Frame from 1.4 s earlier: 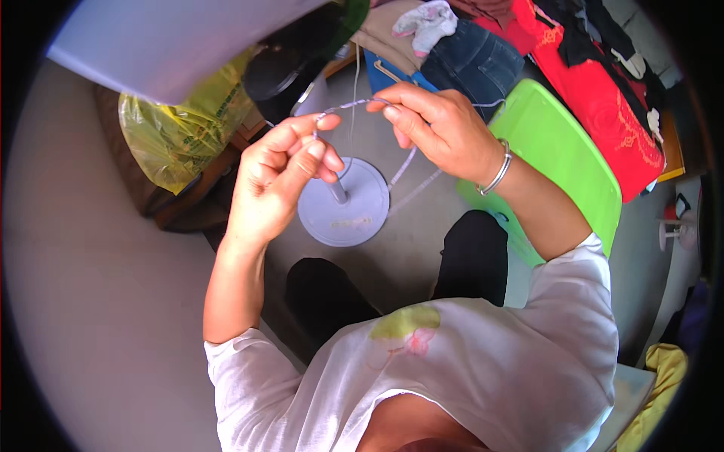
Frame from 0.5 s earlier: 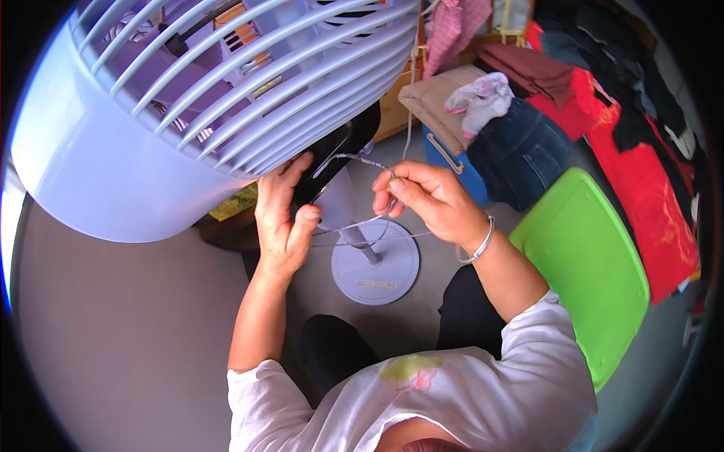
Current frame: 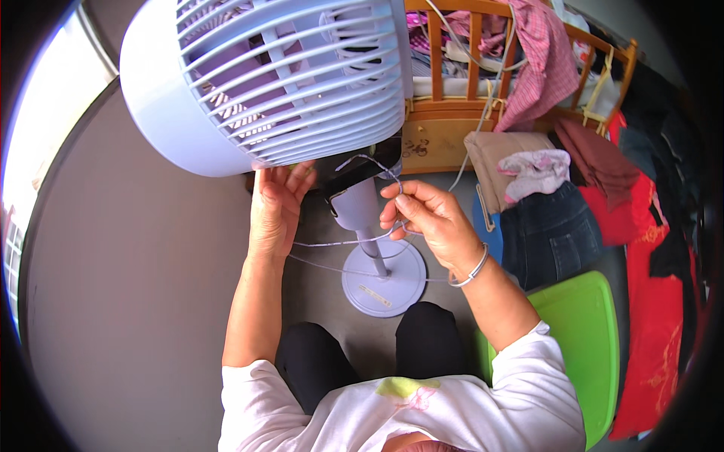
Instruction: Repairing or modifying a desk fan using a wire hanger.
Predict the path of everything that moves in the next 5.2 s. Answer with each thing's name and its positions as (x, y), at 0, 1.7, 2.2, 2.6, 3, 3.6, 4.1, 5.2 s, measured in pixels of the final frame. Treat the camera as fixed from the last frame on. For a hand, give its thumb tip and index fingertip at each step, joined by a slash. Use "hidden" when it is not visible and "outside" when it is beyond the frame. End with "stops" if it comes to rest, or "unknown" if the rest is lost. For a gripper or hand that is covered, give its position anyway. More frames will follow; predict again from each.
purple wire hanger: (379, 237) hidden hidden hidden (416, 294) hidden hidden (407, 299)
left hand: (267, 190)/(282, 136) (291, 253)/(281, 229) (298, 266)/(291, 232) (285, 248)/(276, 202) (287, 245)/(274, 206) (308, 265)/(309, 235) (292, 257)/(292, 231) (305, 260)/(296, 220)
right hand: (398, 200)/(383, 199) (360, 244)/(361, 239) (407, 240)/(408, 230) (409, 218)/(412, 203) (403, 220)/(399, 208) (414, 243)/(417, 230) (421, 250)/(417, 238) (405, 240)/(408, 229)

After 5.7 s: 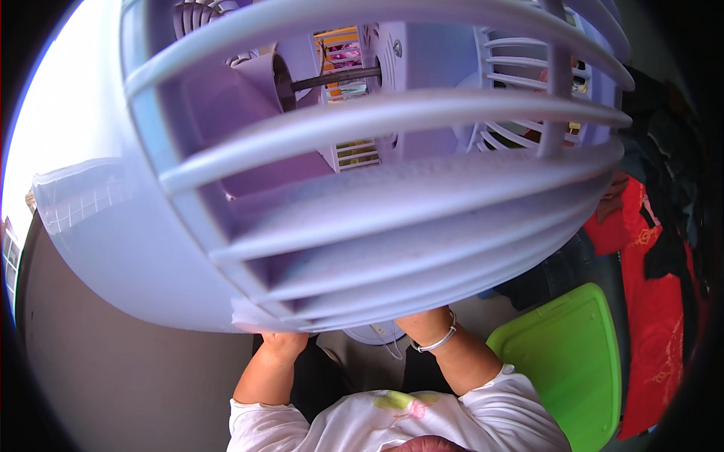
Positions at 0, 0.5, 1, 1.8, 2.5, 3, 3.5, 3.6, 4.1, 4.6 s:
purple wire hanger: (390, 341) (395, 328) (338, 339) (343, 256) (356, 272) (347, 258) (382, 245) (388, 244) (391, 225) (407, 249)
lavender pedestal fan: (334, 153) (334, 153) (329, 151) (250, 152) (226, 142) (344, 202) (440, 85) (445, 77) (449, 64) (427, 53)
left hand: (289, 294)/(283, 272) (291, 293)/(280, 259) (289, 293)/(284, 263) (229, 232)/(234, 204) (225, 214)/(230, 187) (234, 201)/(238, 185) (313, 170)/(334, 158) (315, 164)/(341, 148) (311, 155)/(332, 129) (305, 164)/(323, 145)
right hand: (393, 276)/(387, 267) (388, 273)/(383, 259) (376, 264)/(373, 255) (347, 227)/(349, 219) (360, 227)/(361, 204) (358, 218)/(361, 180) (380, 206)/(386, 163) (384, 206)/(390, 163) (378, 194)/(401, 155) (382, 209)/(400, 163)

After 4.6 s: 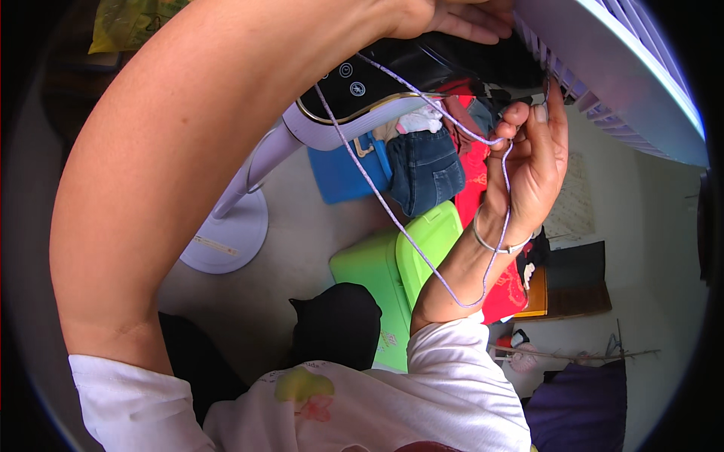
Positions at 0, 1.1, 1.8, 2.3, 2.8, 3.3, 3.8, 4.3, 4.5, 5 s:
purple wire hanger: (489, 147) (506, 153) (525, 147) (512, 155) (499, 150) (498, 133) (494, 116) (470, 94) (467, 75) (453, 38)
lavender pedestal fan: (611, 68) (602, 52) (609, 98) (603, 114) (600, 123) (587, 100) (577, 96) (529, 63) (537, 47) (532, 22)
left hand: (536, 4)/(539, 6) (559, 36)/outside (576, 56)/outside (552, 66)/(568, 1) (593, 105)/(635, 47) (595, 83)/(616, 15) (575, 78)/(604, 14) (562, 63)/(583, 5) (570, 71)/(577, 11) (564, 45)/outside
right hand: (544, 111)/(546, 78) (550, 114)/(548, 81) (555, 124)/(548, 95) (543, 137)/(539, 112) (537, 128)/(528, 97) (536, 123)/(531, 104) (532, 115)/(526, 99) (510, 98)/(504, 86) (504, 83)/(498, 73) (504, 48)/(498, 36)

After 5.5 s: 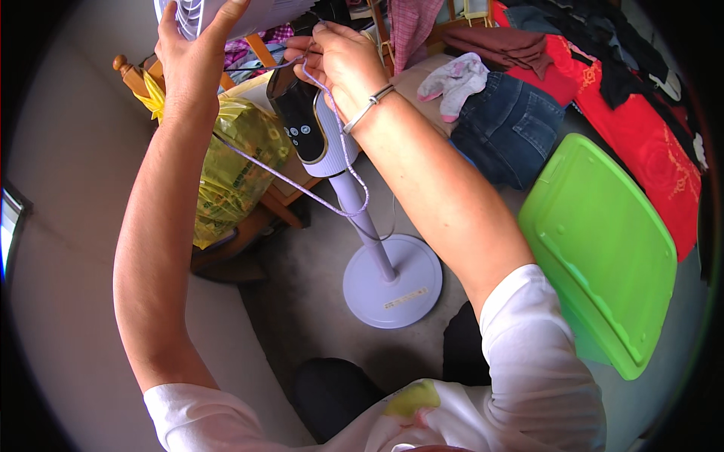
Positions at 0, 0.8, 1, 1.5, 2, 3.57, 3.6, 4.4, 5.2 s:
purple wire hanger: (300, 73) (280, 165) (273, 179) (318, 167) (330, 168) (351, 198) (356, 199) (359, 217) (387, 197)
lavender pedestal fan: (249, 14) (189, 40) (173, 63) (208, 48) (210, 50) (254, 5) stops
left hand: outside/(175, 12) (171, 90)/(135, 78) (163, 113)/(132, 93) (192, 158)/(137, 107) (185, 155)/(137, 105) (324, 260)/(243, 208) (322, 262)/(243, 207) (305, 179)/(260, 134) (296, 257)/(283, 242)
right hand: (317, 24)/(305, 28) (316, 88)/(298, 72) (311, 105)/(296, 78) (343, 90)/(320, 75) (359, 96)/(338, 76) (345, 134)/(317, 89) (349, 131)/(321, 86) (352, 144)/(328, 107) (376, 114)/(346, 87)

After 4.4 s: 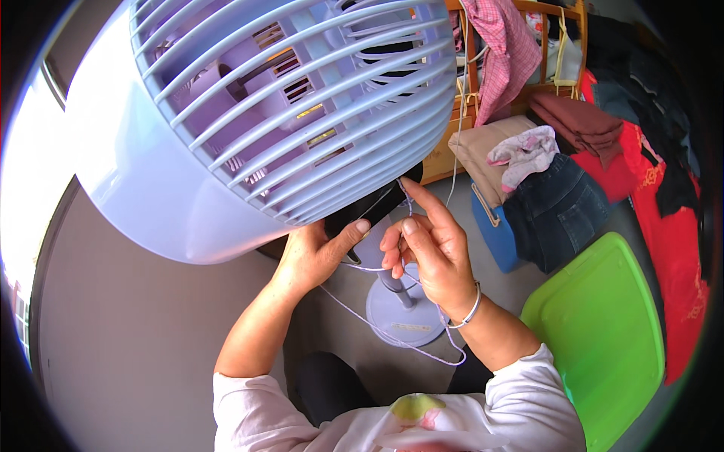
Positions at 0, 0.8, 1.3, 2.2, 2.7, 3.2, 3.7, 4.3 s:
purple wire hanger: (396, 273) (421, 262) (443, 245) (447, 238) (424, 244) (395, 255) (358, 261) (409, 266)
left hand: (369, 229)/(344, 177) (343, 270)/(336, 254) (384, 263)/(348, 239) (391, 261)/(355, 234) (342, 271)/(312, 252) (317, 277)/(323, 254) (288, 256)/(299, 243) (320, 269)/(329, 259)
right hand: (408, 224)/(401, 184) (432, 205)/(419, 170) (451, 190)/(446, 154) (458, 189)/(454, 151) (443, 200)/(439, 166) (424, 196)/(411, 193) (391, 214)/(381, 196) (470, 225)/(458, 205)

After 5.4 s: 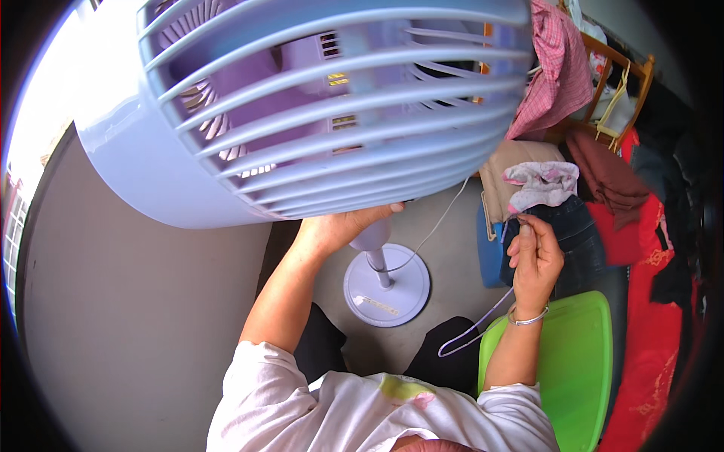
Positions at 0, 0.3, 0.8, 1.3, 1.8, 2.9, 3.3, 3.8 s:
purple wire hanger: (509, 288) (493, 307) (472, 311) (467, 336) (514, 305) (469, 267) (474, 206) (498, 219)
right hand: (525, 227)/(519, 219) (517, 243)/(512, 233) (516, 283)/(513, 273) (516, 297)/(505, 282) (530, 283)/(523, 273) (516, 220)/(499, 215) (523, 164)/(509, 166) (541, 177)/(528, 166)

